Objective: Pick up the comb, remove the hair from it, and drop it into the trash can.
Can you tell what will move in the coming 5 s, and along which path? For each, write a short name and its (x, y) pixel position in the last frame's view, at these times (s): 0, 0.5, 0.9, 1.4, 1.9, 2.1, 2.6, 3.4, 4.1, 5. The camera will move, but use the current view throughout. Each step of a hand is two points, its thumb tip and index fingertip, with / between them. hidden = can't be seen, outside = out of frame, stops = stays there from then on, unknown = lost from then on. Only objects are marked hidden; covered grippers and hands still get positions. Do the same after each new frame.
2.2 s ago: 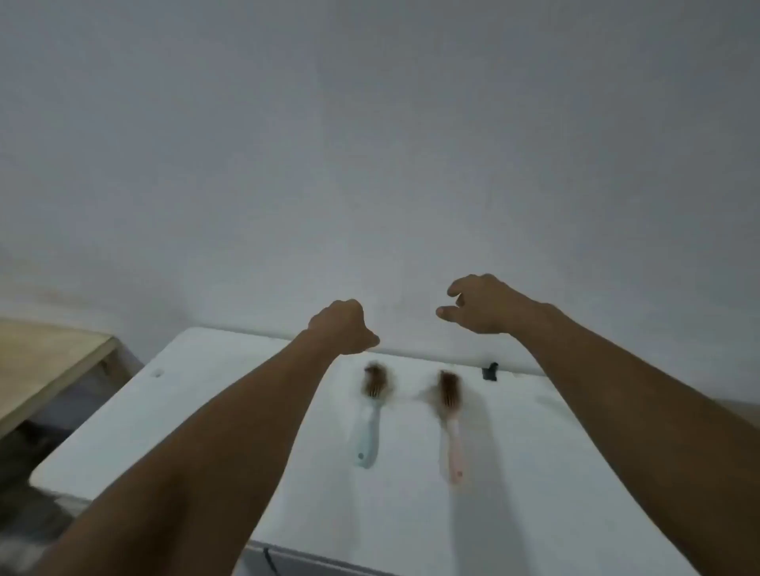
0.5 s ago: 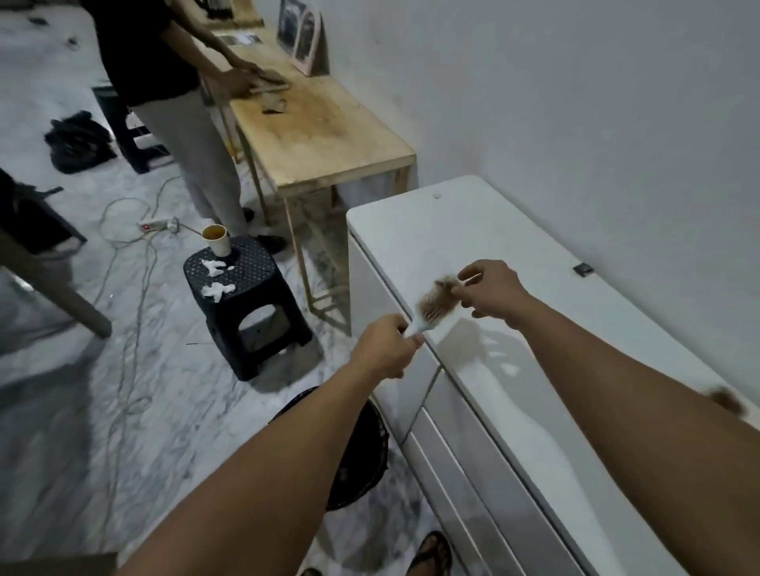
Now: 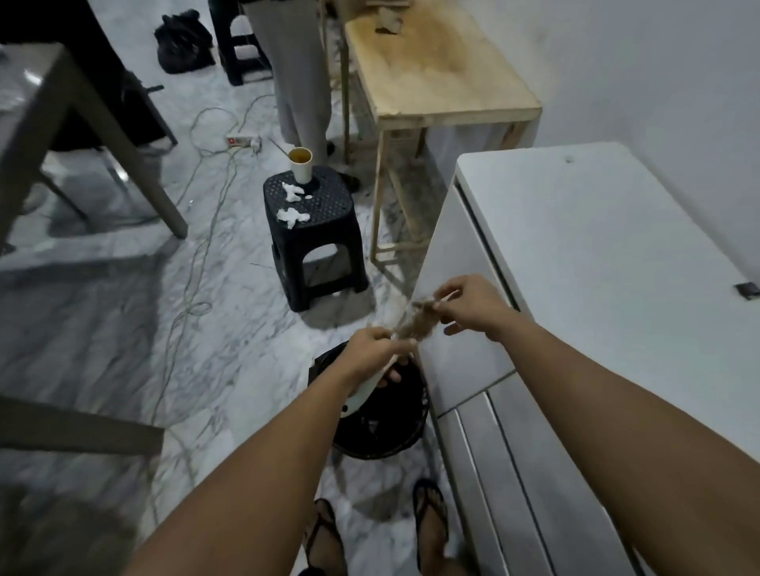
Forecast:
light blue hairbrush: (386, 356) (357, 389) (349, 423) (345, 424) (340, 419) (332, 415) (335, 408) (338, 402) (317, 402) (342, 395)
clump of brown hair: (420, 319) (371, 372) (359, 408) (373, 409) (378, 392) (377, 388) (371, 395) (370, 398) (360, 396) (364, 399)
left hand: (416, 346)/(405, 350) (368, 374)/(358, 396) (367, 408)/(351, 434) (371, 409)/(352, 423) (361, 402)/(344, 418) (352, 396)/(337, 413) (357, 388)/(341, 405) (361, 385)/(343, 399) (337, 383)/(322, 402) (365, 381)/(346, 393)
right hand: (433, 305)/(436, 304) (387, 356)/(383, 353) (381, 398)/(371, 394) (373, 403)/(367, 402) (389, 380)/(387, 382) (399, 377)/(393, 379) (380, 393)/(378, 387) (386, 403)/(382, 370) (380, 396)/(375, 407) (369, 400)/(366, 399)

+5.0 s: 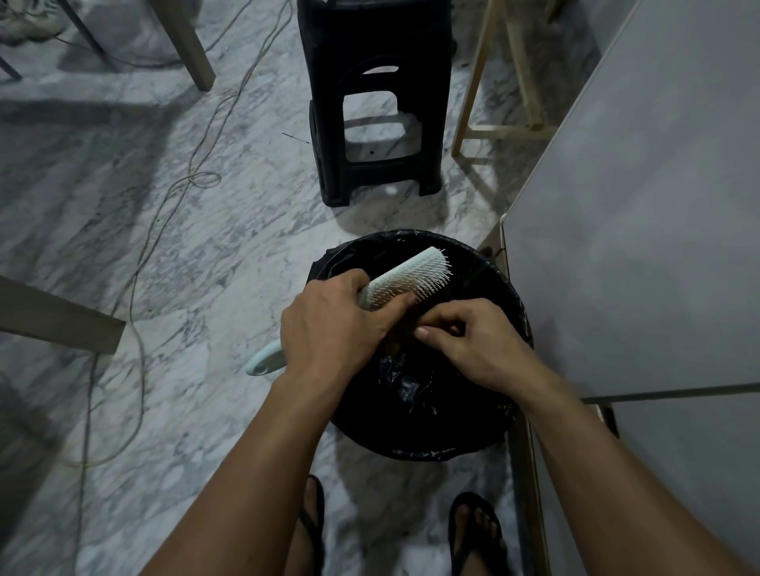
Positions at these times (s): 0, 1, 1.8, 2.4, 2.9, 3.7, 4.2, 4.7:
light blue hairbrush: (356, 304) (366, 295) (292, 298) (318, 300) (339, 298) (359, 305) (307, 284) (369, 305)
clump of brown hair: (404, 327) (399, 316) (411, 323) (435, 309) (397, 349) (400, 303) (422, 298) (399, 323)
left hand: (415, 283)/(368, 302) (421, 276)/(371, 298) (345, 271)/(300, 296) (372, 273)/(335, 293) (395, 278)/(348, 305) (389, 287)/(371, 306) (323, 254)/(305, 294) (398, 286)/(386, 301)
right hand: (415, 331)/(409, 328) (401, 370)/(396, 327) (451, 333)/(449, 344) (487, 317)/(482, 315) (413, 312)/(397, 321) (403, 325)/(398, 293) (459, 298)/(456, 327) (404, 322)/(413, 273)

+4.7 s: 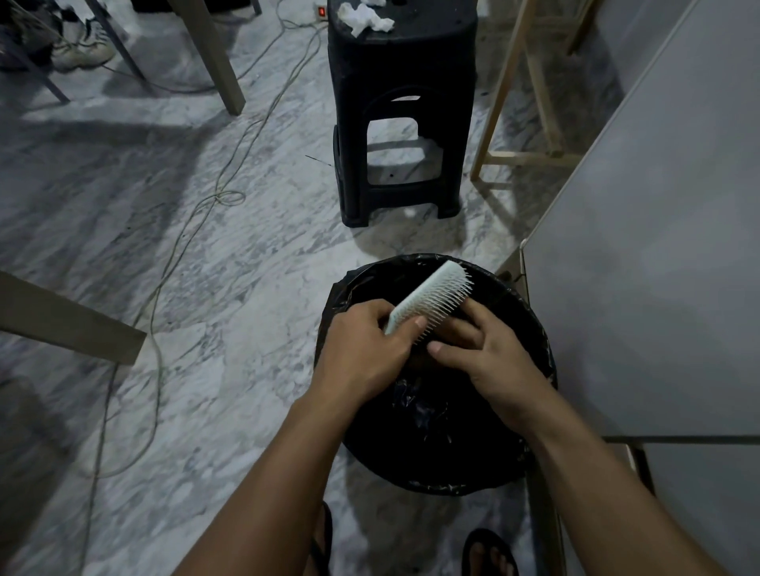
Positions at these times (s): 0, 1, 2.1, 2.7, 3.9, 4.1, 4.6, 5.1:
light blue hairbrush: (392, 330) (381, 332) (405, 348) (379, 321) (420, 338) (385, 324) (390, 340) (401, 359)
clump of brown hair: (422, 350) (467, 382) hidden (441, 398) stops
left hand: (422, 312)/(409, 326) (389, 328)/(393, 335) (409, 340)/(420, 350) (383, 311)/(389, 324) (411, 334)/(438, 331) (376, 313)/(403, 316) (401, 348)/(409, 331) (415, 378)/(407, 360)
right hand: (426, 349)/(436, 299) (463, 353)/(454, 353) (431, 337)/(428, 309) (470, 377)/(460, 358) (443, 339)/(432, 313) (471, 327)/(461, 348) (483, 343)/(476, 304) (450, 344)/(442, 380)

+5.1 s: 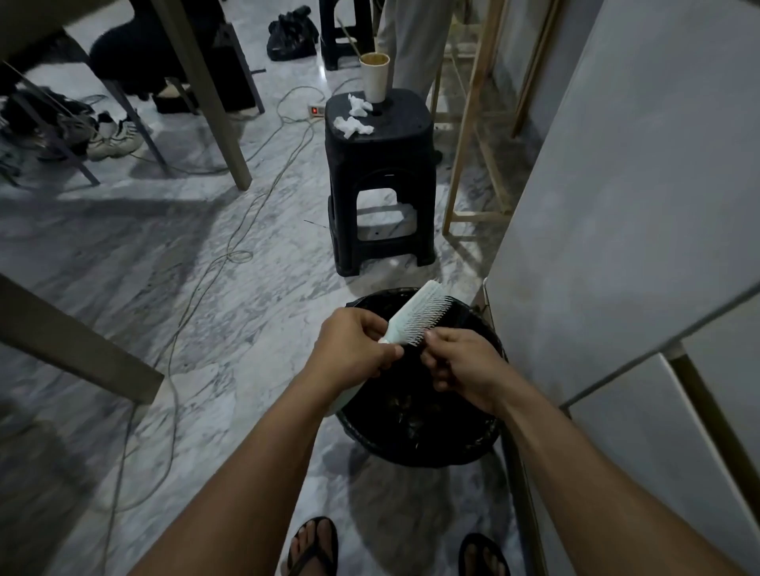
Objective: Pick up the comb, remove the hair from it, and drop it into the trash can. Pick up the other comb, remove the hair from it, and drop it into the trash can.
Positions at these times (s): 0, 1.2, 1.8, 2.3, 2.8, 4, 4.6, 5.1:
light blue hairbrush: (389, 340) (382, 312) (386, 289) (427, 172) outside outside stops
left hand: (399, 351)/(394, 341) (390, 346)/(377, 325) (388, 280)/(382, 263) (455, 95)/(449, 50) unknown
right hand: (421, 331)/(417, 352) (431, 288)/(427, 254) (472, 226)/(465, 223) outside unknown

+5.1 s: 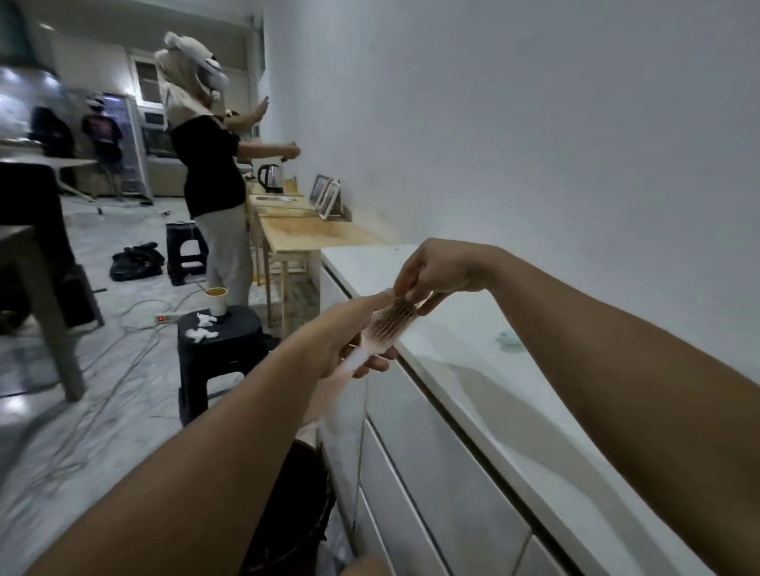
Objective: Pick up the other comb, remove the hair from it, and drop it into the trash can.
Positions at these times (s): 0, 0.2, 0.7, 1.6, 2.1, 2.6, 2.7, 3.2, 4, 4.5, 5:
pink hairbrush: (360, 354) (296, 374) (222, 441) (238, 524) (232, 504) (211, 492) (216, 499) (213, 496) (222, 493) (208, 493) (226, 494)
clump of brown hair: (392, 318) (325, 338) (243, 410) (261, 481) (269, 467) (265, 465) (266, 459) (267, 461) (258, 466) (271, 470) (260, 471)
left hand: (394, 295)/(391, 339) (325, 331)/(322, 361) (240, 402)/(236, 424) (245, 477)/(242, 499) (254, 454)/(243, 491) (240, 443)/(226, 481) (247, 443)/(232, 481) (248, 440)/(231, 472) (255, 444)/(239, 472) (239, 441)/(227, 468) (259, 447)/(238, 474)
right hand: (418, 298)/(399, 299) (349, 311)/(329, 312) (250, 387)/(244, 388) (274, 468)/(271, 466) (286, 461)/(282, 461) (308, 469)/(301, 470) (292, 468)/(282, 457) (283, 465)/(277, 469) (262, 459)/(257, 453) (294, 476)/(291, 483) (262, 466)/(256, 466)

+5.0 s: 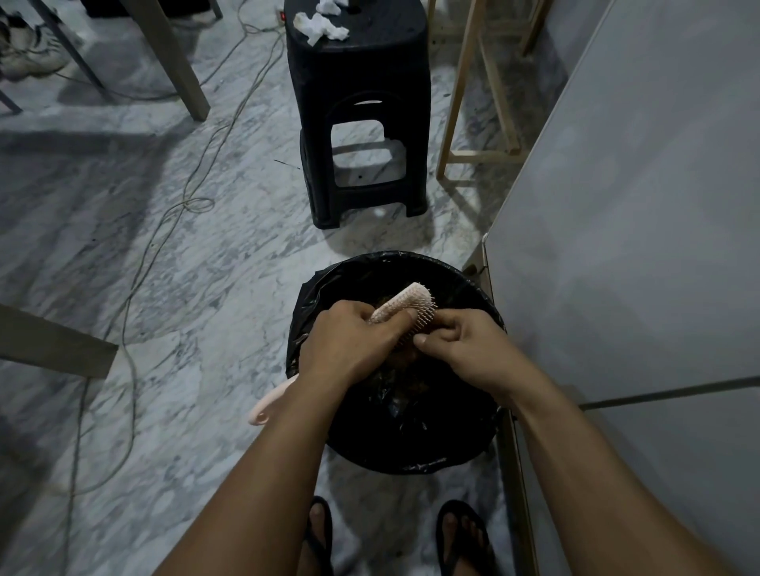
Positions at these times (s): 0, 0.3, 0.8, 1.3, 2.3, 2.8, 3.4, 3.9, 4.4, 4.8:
pink hairbrush: (350, 344) (326, 334) (322, 318) (364, 356) (366, 369) (361, 360) (340, 352) (307, 330) (330, 322) (337, 319)
clump of brown hair: (410, 342) (426, 386) (449, 385) (399, 330) (401, 342) (430, 318) (419, 316) (414, 319) (404, 364) (404, 364)
left hand: (414, 307)/(371, 345) (382, 282)/(355, 324) (356, 279)/(352, 308) (400, 335)/(388, 356) (399, 354)/(389, 376) (398, 336)/(386, 365) (397, 309)/(368, 342) (363, 264)/(328, 320) (390, 268)/(359, 314) (392, 269)/(367, 308)
right hand: (415, 340)/(405, 336) (447, 348)/(450, 372) (475, 366)/(483, 361) (413, 336)/(405, 298) (408, 350)/(401, 332) (449, 300)/(443, 302) (458, 308)/(451, 310) (470, 326)/(461, 325) (435, 357)/(442, 285) (411, 321)/(402, 342)

